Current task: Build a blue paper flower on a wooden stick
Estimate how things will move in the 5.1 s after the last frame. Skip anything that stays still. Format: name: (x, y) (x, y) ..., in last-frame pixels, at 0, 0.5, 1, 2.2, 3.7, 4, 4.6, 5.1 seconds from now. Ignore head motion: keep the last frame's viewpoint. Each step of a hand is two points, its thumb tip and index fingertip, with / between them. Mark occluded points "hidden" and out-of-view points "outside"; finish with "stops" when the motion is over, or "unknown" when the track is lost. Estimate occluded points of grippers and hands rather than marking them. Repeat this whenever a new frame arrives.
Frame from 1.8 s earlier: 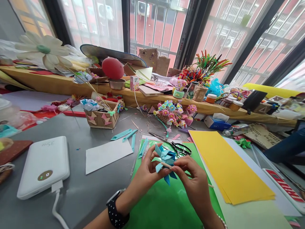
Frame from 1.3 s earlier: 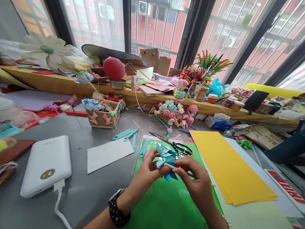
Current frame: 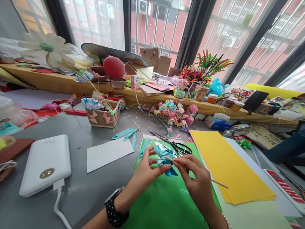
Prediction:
blue paper flower: (165, 159) (169, 157) (170, 158) (169, 161) (170, 167) (171, 169) (170, 170) (168, 161)
wooden stick: (194, 172) (198, 173) (200, 173) (192, 173) (190, 174) (189, 175) (190, 177) (199, 176)
left hand: (170, 163)/(158, 147) (166, 166)/(168, 162) (166, 166)/(168, 166) (165, 167)/(166, 169) (167, 167)/(168, 172) (168, 170)/(170, 173) (166, 168)/(169, 173) (164, 168)/(167, 170)
right hand: (178, 163)/(173, 162) (176, 165)/(170, 163) (174, 166)/(169, 166) (173, 168)/(170, 170) (172, 165)/(173, 173) (170, 168)/(173, 176) (169, 169)/(171, 178) (168, 169)/(170, 173)

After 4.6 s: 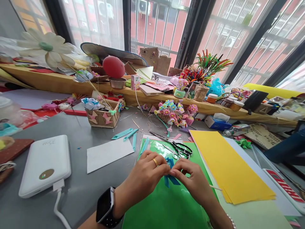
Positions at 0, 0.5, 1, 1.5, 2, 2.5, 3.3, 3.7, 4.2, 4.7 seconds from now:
blue paper flower: (170, 170) (169, 161) (167, 160) (168, 157) (169, 158) (169, 160) (168, 163) (167, 163) (167, 174) (167, 179)
wooden stick: (191, 177) (199, 176) (197, 179) (196, 177) (188, 174) (185, 175) (183, 174) (186, 180) (196, 191) (197, 196)
left hand: (167, 168)/(170, 174) (164, 168)/(167, 171) (164, 166)/(167, 170) (164, 165)/(169, 166) (168, 169)/(155, 135) (170, 174)/(164, 141) (171, 177)/(170, 155) (172, 176)/(169, 151) (162, 192)/(170, 159) (163, 200)/(170, 166)
right hand: (169, 170)/(172, 178) (169, 169)/(170, 173) (168, 168)/(169, 172) (171, 166)/(170, 169) (174, 168)/(173, 170) (174, 172)/(173, 176) (176, 172)/(173, 176) (180, 179)/(178, 173) (172, 190)/(177, 164) (173, 191)/(177, 170)

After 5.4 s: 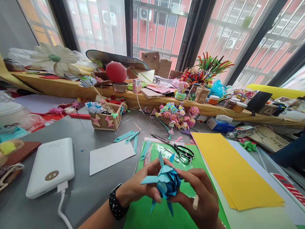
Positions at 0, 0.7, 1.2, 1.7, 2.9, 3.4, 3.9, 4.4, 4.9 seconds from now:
blue paper flower: (167, 182) (166, 185) (164, 161) (163, 165) (170, 171) (171, 168) (169, 170) (170, 173) (168, 183)
wooden stick: (196, 200) (195, 201) (190, 182) (192, 182) (195, 179) (196, 182) (195, 183) (195, 184) (193, 182)
left hand: (161, 204)/(171, 169) (161, 205)/(172, 174) (170, 167)/(165, 156) (165, 172)/(164, 159) (166, 168)/(168, 163) (166, 168)/(169, 170) (166, 169)/(168, 170) (167, 173)/(169, 173) (165, 174)/(166, 179)
right hand: (174, 192)/(178, 172) (172, 199)/(178, 180) (176, 174)/(177, 159) (175, 174)/(167, 166) (178, 169)/(173, 165) (176, 172)/(172, 165) (176, 172)/(171, 166) (176, 175)/(172, 168) (173, 178)/(170, 175)

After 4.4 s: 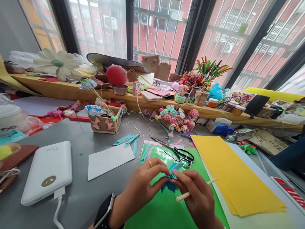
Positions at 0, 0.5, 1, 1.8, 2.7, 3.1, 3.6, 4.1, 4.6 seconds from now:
blue paper flower: (171, 178) (168, 188) (171, 186) (169, 199) (170, 193) (170, 191) stops
wooden stick: (196, 190) (194, 187) (196, 191) (192, 188) (190, 185) (190, 184) (190, 186) (191, 184) (188, 184)
left hand: (167, 177)/(170, 178) (166, 179)/(166, 183) (167, 184)/(169, 191) (168, 193)/(168, 193) (166, 183)/(169, 186) (166, 181)/(168, 185) (167, 179)/(167, 184) (166, 179)/(167, 183) (164, 181)/(167, 182)
right hand: (176, 179)/(172, 172) (174, 183)/(171, 179) (175, 187)/(174, 186) (175, 190)/(174, 195) (178, 185)/(175, 184) (178, 183)/(175, 184) (177, 180)/(174, 183) (178, 179)/(174, 181) (177, 182)/(173, 182)

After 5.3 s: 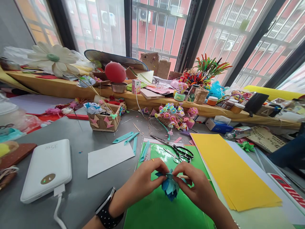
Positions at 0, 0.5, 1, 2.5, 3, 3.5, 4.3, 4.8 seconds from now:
blue paper flower: (170, 185) (170, 186) (170, 181) (170, 182) (171, 182) (171, 191) (167, 200) (163, 192)
wooden stick: (187, 178) (188, 180) (191, 179) (188, 179) (189, 178) (193, 182) (193, 194) (191, 187)
left hand: (164, 177)/(168, 176) (164, 176)/(168, 178) (163, 174)/(167, 175) (162, 175)/(166, 177) (162, 176)/(166, 177) (167, 179)/(168, 180) (174, 180)/(169, 180) (173, 177)/(172, 175)
right hand: (178, 177)/(173, 179) (179, 179)/(174, 178) (179, 176)/(172, 175) (178, 174)/(172, 176) (179, 175)/(173, 176) (175, 175)/(171, 176) (175, 182)/(170, 182) (175, 180)/(172, 185)

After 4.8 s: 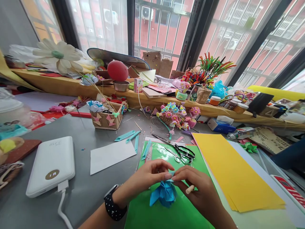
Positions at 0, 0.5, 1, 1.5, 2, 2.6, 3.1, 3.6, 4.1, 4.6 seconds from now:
blue paper flower: (165, 191) (166, 186) (166, 183) (169, 181) (168, 180) (167, 181) (167, 181) (173, 160) (178, 156) (175, 158)
wooden stick: (193, 186) (198, 189) (200, 194) (203, 192) (203, 191) (203, 192) (201, 189) (200, 174) (202, 180) (201, 185)
left hand: (175, 176)/(173, 174) (174, 170)/(168, 171) (172, 167)/(167, 168) (172, 169)/(170, 172) (169, 167)/(168, 171) (169, 168)/(168, 172) (169, 167)/(168, 171) (164, 174)/(171, 176) (176, 183)/(172, 175) (177, 172)/(176, 174)
right hand: (177, 179)/(173, 184) (177, 180)/(171, 180) (179, 184)/(173, 182) (183, 178)/(178, 175) (182, 177)/(178, 181) (182, 179)/(178, 182) (181, 178)/(177, 181) (185, 169)/(186, 168) (186, 170)/(185, 176) (184, 173)/(181, 174)

